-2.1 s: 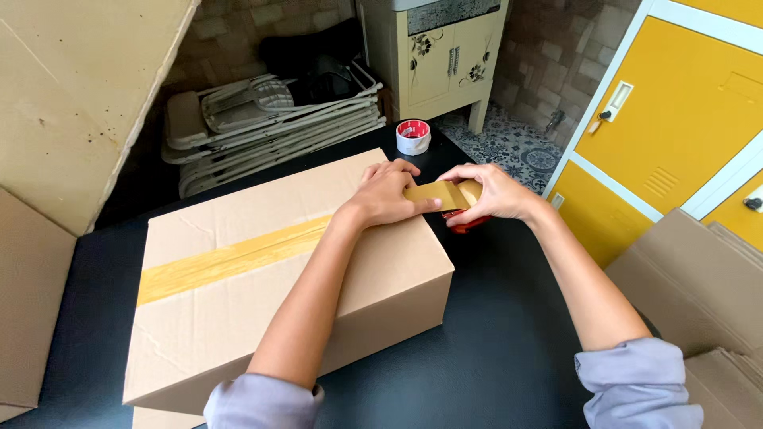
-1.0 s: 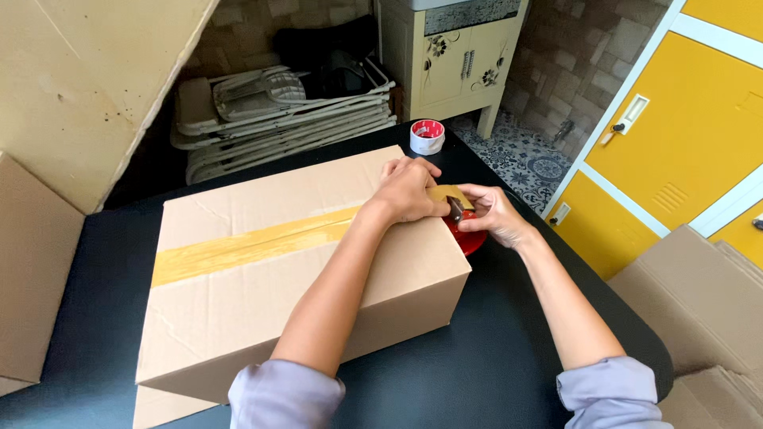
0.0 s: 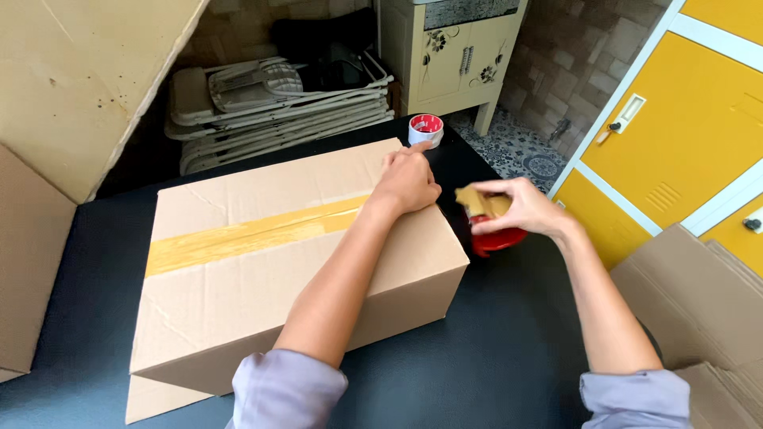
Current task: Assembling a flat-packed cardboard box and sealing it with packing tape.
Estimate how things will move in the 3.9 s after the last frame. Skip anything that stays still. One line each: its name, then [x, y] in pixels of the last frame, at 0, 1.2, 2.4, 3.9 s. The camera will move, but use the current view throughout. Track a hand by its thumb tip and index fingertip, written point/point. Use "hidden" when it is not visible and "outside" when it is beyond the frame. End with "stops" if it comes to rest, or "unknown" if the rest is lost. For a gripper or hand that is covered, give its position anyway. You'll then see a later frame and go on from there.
brown cardboard box: [296, 262] [298, 266] [307, 258] [248, 243]
red tape dispenser with tan tape roll: [492, 220] [529, 237] stops
left hand: [433, 188]/[436, 191] [373, 240]/[344, 213] [268, 184]/[239, 152] [213, 134]/[190, 154]
right hand: [474, 236]/[469, 190] [412, 213]/[414, 167] [349, 202]/[380, 172] [327, 295]/[275, 265]

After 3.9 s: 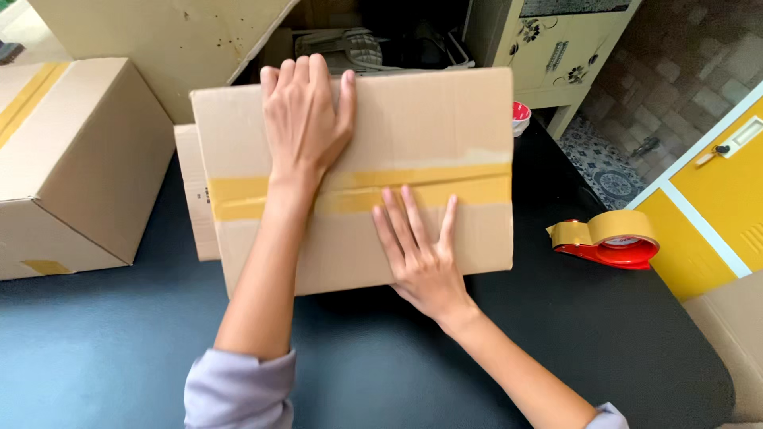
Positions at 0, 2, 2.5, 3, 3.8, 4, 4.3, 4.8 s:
brown cardboard box: [355, 181] [366, 173] [361, 200] [360, 188] [353, 180] [353, 182] [353, 193] [354, 194]
left hand: [350, 73]/[324, 89] [382, 198]/[338, 142] [406, 286]/[365, 246] [310, 237]/[304, 219] [366, 254]/[329, 249] [365, 265]/[328, 247] [214, 201]/[95, 166] [229, 212]/[83, 167]

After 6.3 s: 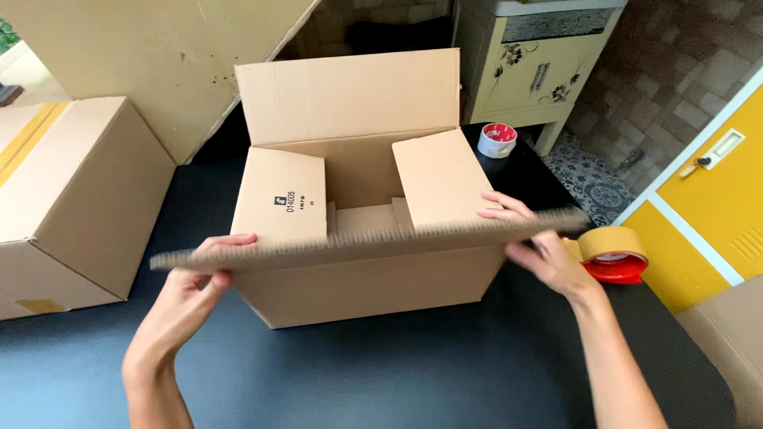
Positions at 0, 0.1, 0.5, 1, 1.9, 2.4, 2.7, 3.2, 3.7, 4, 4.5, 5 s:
brown cardboard box: [367, 214] [365, 215] [367, 218] [369, 218] [374, 217] [371, 224] [372, 223] [373, 231] [370, 234] [368, 236] [372, 244] [380, 243]
red tape dispenser with tan tape roll: [608, 256] [608, 256] [608, 256] [608, 256] [608, 256] [608, 256] [608, 256] [608, 256] [608, 256] [598, 258] [534, 143] [400, 183]
left hand: [222, 274]/[257, 248] [202, 248]/[208, 278] [262, 240]/[187, 196] [351, 159]/[338, 116] [331, 220]/[326, 188] [329, 226]/[327, 194] [330, 224]/[316, 187] [334, 232]/[319, 197] [336, 236]/[318, 200] [337, 233]/[320, 198] [346, 245]/[327, 206] [327, 179]/[325, 181]
right hand: [504, 245]/[480, 215] [517, 220]/[496, 220] [494, 211]/[481, 174] [359, 247]/[367, 207] [369, 235]/[376, 185] [371, 214]/[377, 181] [405, 200]/[411, 167] [416, 204]/[423, 175] [546, 189]/[567, 133] [602, 261]/[601, 230] [561, 144]/[550, 95] [412, 188]/[423, 153]

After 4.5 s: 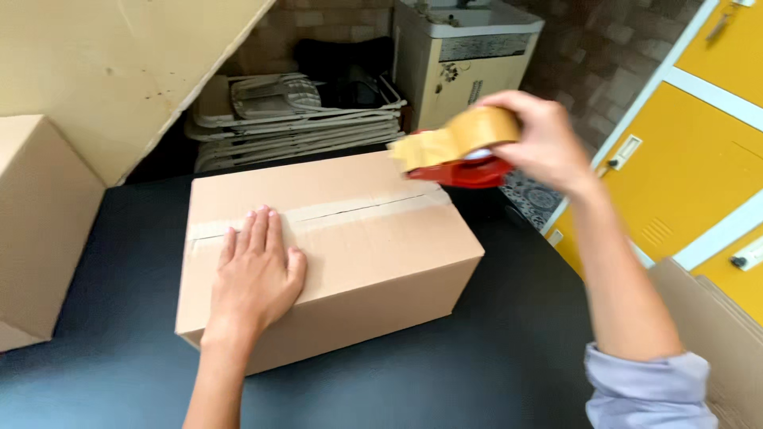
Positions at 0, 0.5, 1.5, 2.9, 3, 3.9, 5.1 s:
brown cardboard box: [324, 253] [331, 251] [331, 251] [331, 251] [331, 251] [341, 248] [341, 249]
red tape dispenser with tan tape roll: [465, 149] [346, 191] [190, 195] [202, 211] [204, 209] [211, 213] [425, 173]
left hand: [298, 256]/[276, 219] [275, 191]/[274, 194] [142, 212]/[145, 220] [154, 235]/[135, 230] [121, 221]/[163, 202] [172, 263]/[178, 244] [255, 257]/[178, 203]
right hand: [489, 150]/[476, 107] [360, 196]/[368, 162] [212, 181]/[173, 126] [217, 198]/[179, 154] [217, 197]/[179, 152] [231, 198]/[182, 156] [449, 158]/[405, 128]

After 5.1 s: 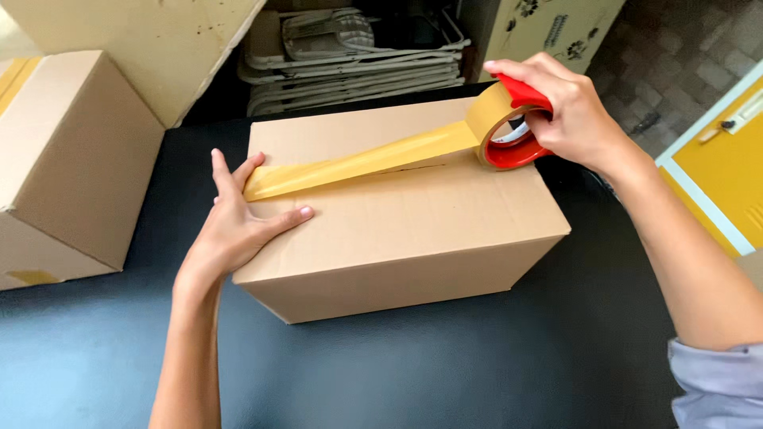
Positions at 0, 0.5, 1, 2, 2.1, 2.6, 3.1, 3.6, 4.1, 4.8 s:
brown cardboard box: [396, 209] [404, 208] [402, 213] [410, 211] [411, 212] [386, 215] [377, 212] stops
red tape dispenser with tan tape roll: [513, 125] [579, 140] [590, 147] [578, 168] [577, 167] [575, 170] [579, 166] [572, 178] [605, 170] [612, 157]
left hand: [307, 213]/[230, 148] [313, 205]/[227, 145] [313, 205]/[230, 145] [316, 184]/[273, 167] [331, 191]/[288, 169] [548, 188]/[493, 153] [590, 174]/[532, 139] [602, 108]/[550, 157] [577, 208]/[587, 110] [575, 199]/[597, 88]
right hand: [539, 108]/[489, 67] [616, 129]/[540, 99] [609, 143]/[600, 86] [564, 168]/[598, 127] [562, 168]/[596, 126] [562, 170]/[593, 128] [578, 163]/[598, 123] [561, 167]/[577, 151] [614, 155]/[611, 150] [594, 155]/[669, 146]

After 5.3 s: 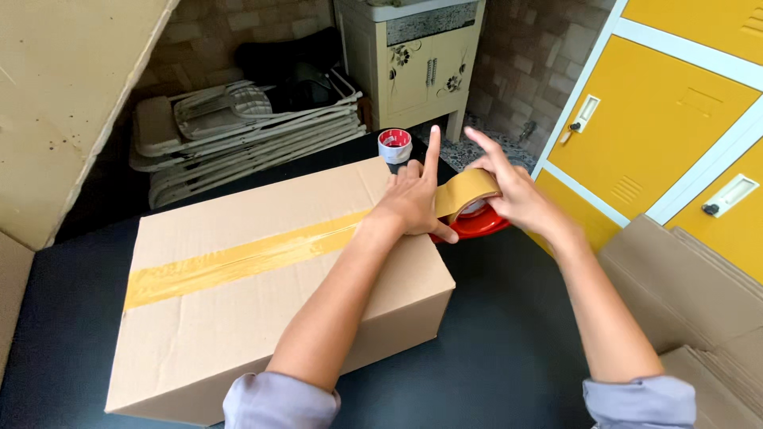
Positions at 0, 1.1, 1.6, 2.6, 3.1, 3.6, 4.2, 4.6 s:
red tape dispenser with tan tape roll: [473, 204] [443, 243] [460, 227] [449, 227] [449, 229] [443, 235] stops
left hand: [455, 243]/[433, 132] [447, 154]/[441, 167] [446, 212]/[420, 209] [434, 216]/[420, 216] [434, 219]/[418, 216] [437, 221]/[421, 216] [439, 224]/[428, 215] [436, 224]/[429, 215]
right hand: [490, 199]/[469, 131] [427, 262]/[420, 224] [439, 241]/[436, 202] [429, 243]/[430, 207] [433, 241]/[431, 202] [424, 241]/[424, 205] [422, 244]/[422, 208] [421, 248]/[418, 212]

